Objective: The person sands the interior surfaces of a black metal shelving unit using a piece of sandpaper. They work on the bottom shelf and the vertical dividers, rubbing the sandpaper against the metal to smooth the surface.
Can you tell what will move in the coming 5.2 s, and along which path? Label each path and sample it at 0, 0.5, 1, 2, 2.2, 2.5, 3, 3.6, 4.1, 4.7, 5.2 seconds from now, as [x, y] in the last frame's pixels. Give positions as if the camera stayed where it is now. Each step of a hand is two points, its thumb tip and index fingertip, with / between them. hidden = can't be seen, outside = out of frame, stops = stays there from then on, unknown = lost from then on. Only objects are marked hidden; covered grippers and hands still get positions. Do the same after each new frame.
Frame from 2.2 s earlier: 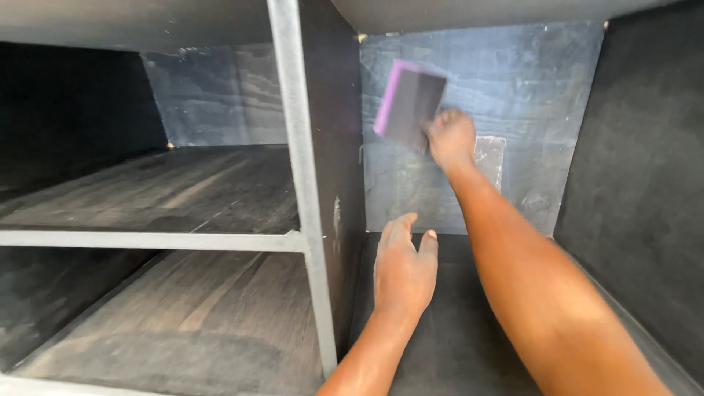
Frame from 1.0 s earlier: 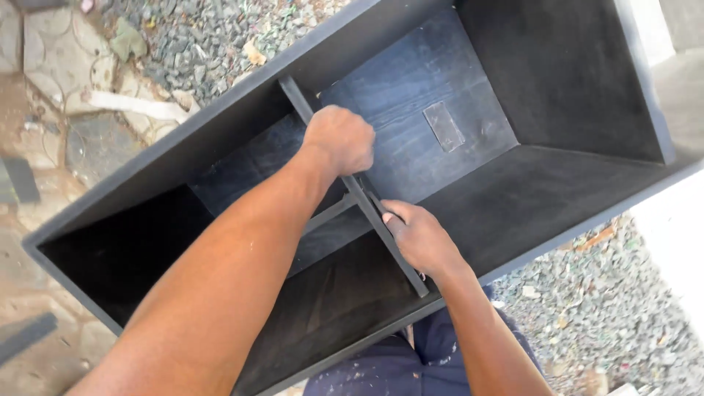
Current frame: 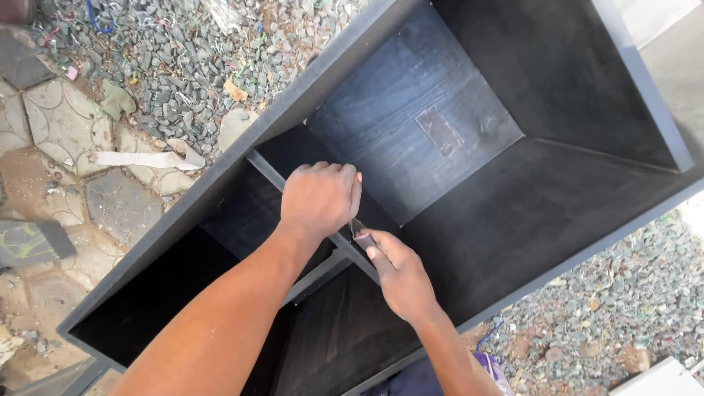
folded dark sandpaper with purple backing: [365, 241] [357, 231] [358, 237] [363, 238] [359, 232] [361, 229] [358, 221] [359, 228] [360, 229] [358, 222] [358, 229]
right hand: [371, 244]/[361, 229] [343, 222]/[339, 217] [361, 237]/[349, 227] [359, 237]/[355, 219] [359, 234]/[354, 213] [363, 230]/[356, 217] [356, 216]/[352, 201] [357, 233]/[353, 217] [362, 232]/[351, 240] [360, 223]/[351, 232] [365, 239]/[359, 252]

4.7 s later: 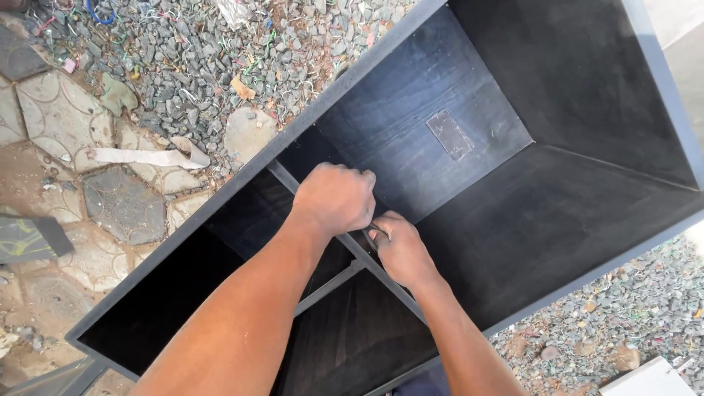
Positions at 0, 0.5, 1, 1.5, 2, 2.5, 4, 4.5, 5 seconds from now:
right hand: [377, 233]/[368, 242] [383, 250]/[377, 263] [377, 238]/[375, 256] [375, 226]/[368, 242] [383, 243]/[374, 257] [379, 237]/[370, 221] [377, 228]/[370, 220] [389, 243]/[382, 232] [380, 244]/[373, 220]

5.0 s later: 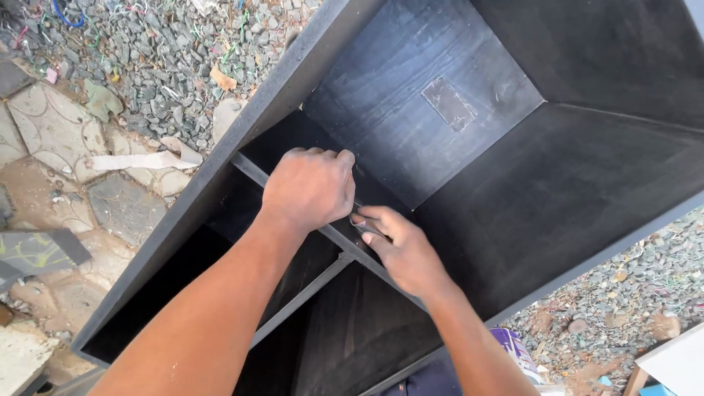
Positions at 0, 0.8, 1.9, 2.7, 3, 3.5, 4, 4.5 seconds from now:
folded dark sandpaper with purple backing: [366, 225] [366, 232] [364, 239] [366, 230] [356, 239] [364, 232] [365, 232] [362, 225]
right hand: [364, 235]/[357, 209] [365, 233]/[350, 221] [368, 247]/[355, 225] [371, 232]/[354, 214] [354, 243]/[339, 226] [370, 233]/[353, 222] [373, 236]/[354, 226] [369, 228]/[354, 220]

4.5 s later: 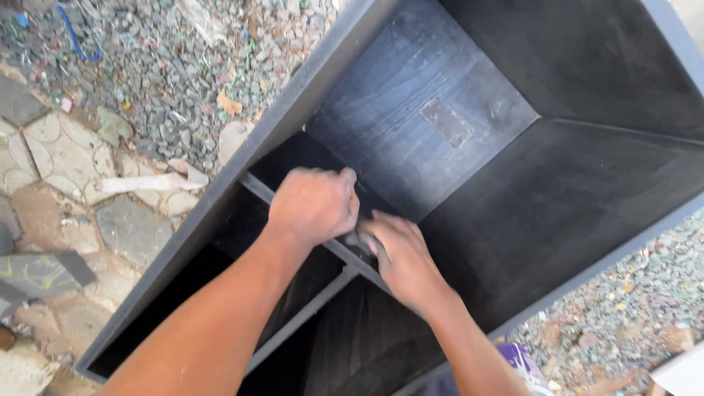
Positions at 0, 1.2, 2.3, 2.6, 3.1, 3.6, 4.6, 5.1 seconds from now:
folded dark sandpaper with purple backing: [366, 239] [373, 243] [381, 243] [372, 243] [367, 240] [386, 237] [370, 225] [370, 236]
left hand: [349, 192]/[339, 192] [344, 192]/[344, 185] [346, 190]/[342, 189] [346, 190]/[340, 191] [349, 194]/[340, 193] [350, 192]/[345, 184] stops
right hand: [373, 241]/[358, 234] [390, 250]/[359, 256] [384, 248]/[378, 218] [380, 257]/[371, 245] [387, 268]/[377, 255] [367, 229]/[355, 227] [365, 228]/[353, 217] [374, 245]/[365, 218]

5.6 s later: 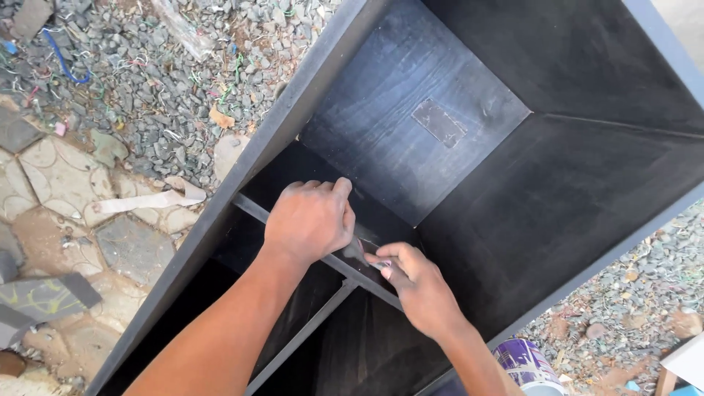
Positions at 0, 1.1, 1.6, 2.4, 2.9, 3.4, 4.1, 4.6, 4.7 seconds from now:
folded dark sandpaper with purple backing: [378, 260] [364, 244] [365, 242] [375, 247] [376, 251] [370, 246] [373, 249] [367, 226] [379, 224]
right hand: [388, 267]/[376, 258] [361, 246]/[359, 259] [362, 240]/[362, 251] [379, 251]/[379, 220] [379, 259]/[371, 242] [372, 253]/[367, 240] [372, 255]/[369, 242] [361, 229]/[355, 212] [372, 231]/[374, 208]

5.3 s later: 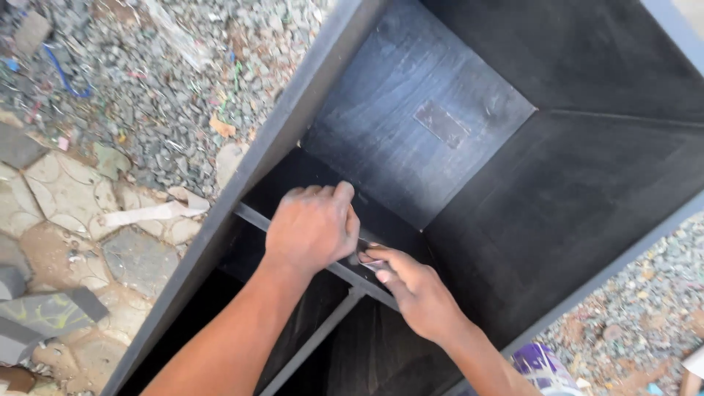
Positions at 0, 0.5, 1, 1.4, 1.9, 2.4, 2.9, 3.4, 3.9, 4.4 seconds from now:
folded dark sandpaper with purple backing: [372, 260] [383, 245] [384, 239] [391, 238] [380, 259] [384, 260] [378, 252] [364, 263] [381, 247] [382, 262]
left hand: [345, 206]/[343, 200] [346, 202]/[344, 199] [344, 207]/[344, 200] [343, 210]/[343, 202] [343, 211]/[344, 198] [344, 210]/[345, 195] [343, 207]/[343, 201] [338, 206]/[332, 213] [344, 206]/[340, 207] [345, 207]/[340, 210]
right hand: [378, 273]/[364, 255] [387, 257]/[379, 244] [363, 241]/[376, 231] [372, 237]/[390, 226] [387, 266]/[368, 245] [385, 263]/[373, 250] [379, 258]/[366, 244] [377, 274]/[354, 250] [393, 261]/[377, 242] [391, 276]/[378, 257]

